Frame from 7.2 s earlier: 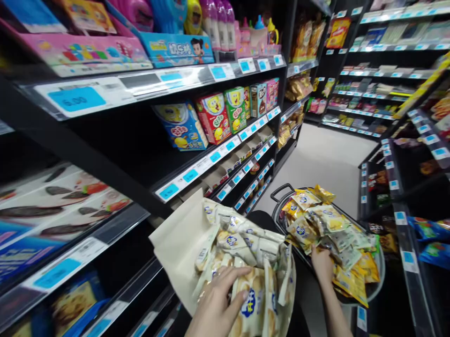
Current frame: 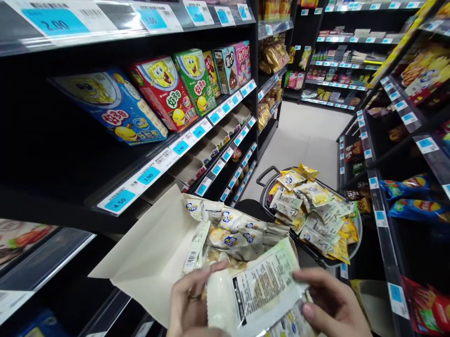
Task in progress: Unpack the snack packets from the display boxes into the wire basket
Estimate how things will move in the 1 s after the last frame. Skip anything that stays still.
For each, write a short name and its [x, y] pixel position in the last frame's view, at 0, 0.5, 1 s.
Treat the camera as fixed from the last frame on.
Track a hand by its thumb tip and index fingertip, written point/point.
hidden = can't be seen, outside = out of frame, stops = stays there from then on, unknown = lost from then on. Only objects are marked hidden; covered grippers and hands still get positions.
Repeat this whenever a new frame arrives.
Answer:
pale green snack packet: [259, 295] [304, 262] [329, 245]

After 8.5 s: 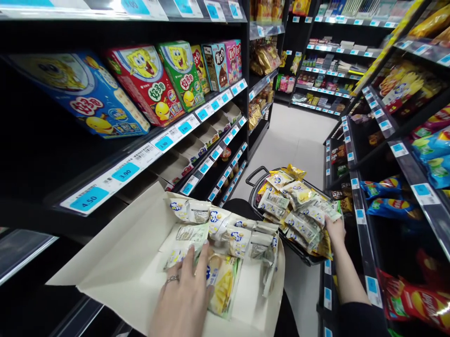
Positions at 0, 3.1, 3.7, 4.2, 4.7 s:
pale green snack packet: [323, 212] [316, 219] stops
pale green snack packet: [218, 283] [256, 290] [251, 287] [249, 308] [288, 276]
left hand: [197, 276]/[206, 245] outside/[182, 275] [221, 296]/[215, 290] [218, 305]/[204, 328] [221, 282]/[225, 253]
right hand: [325, 212]/[328, 213] [262, 288]/[251, 269] [285, 325]/[290, 280] unknown

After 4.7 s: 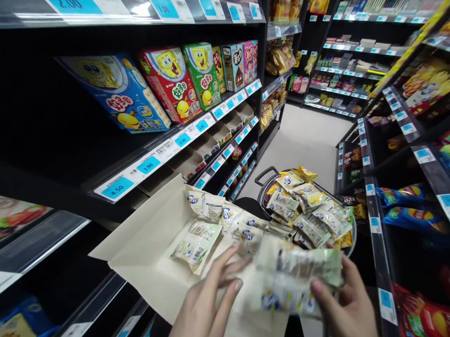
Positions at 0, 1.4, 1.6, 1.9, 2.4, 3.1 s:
pale green snack packet: [299, 278] [300, 182] [295, 186] stops
pale green and yellow snack packet: [195, 244] hidden hidden hidden [210, 291] hidden
right hand: [319, 273]/[328, 247] [307, 172]/[310, 173] [304, 171]/[307, 171] [304, 220]/[285, 206] [225, 281]/[208, 266] [214, 196]/[222, 201]

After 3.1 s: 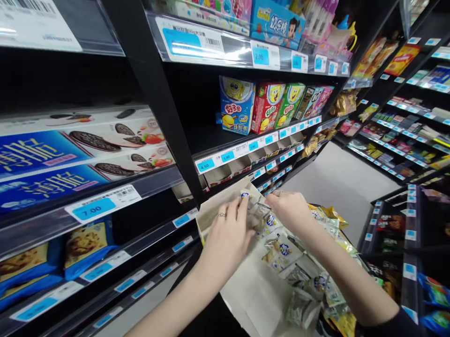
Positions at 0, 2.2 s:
pale green snack packet: [263, 213] [377, 281]
left hand: [246, 226]/[248, 198] [267, 233]/[285, 223]
right hand: [270, 199]/[271, 206] [405, 294]/[397, 297]

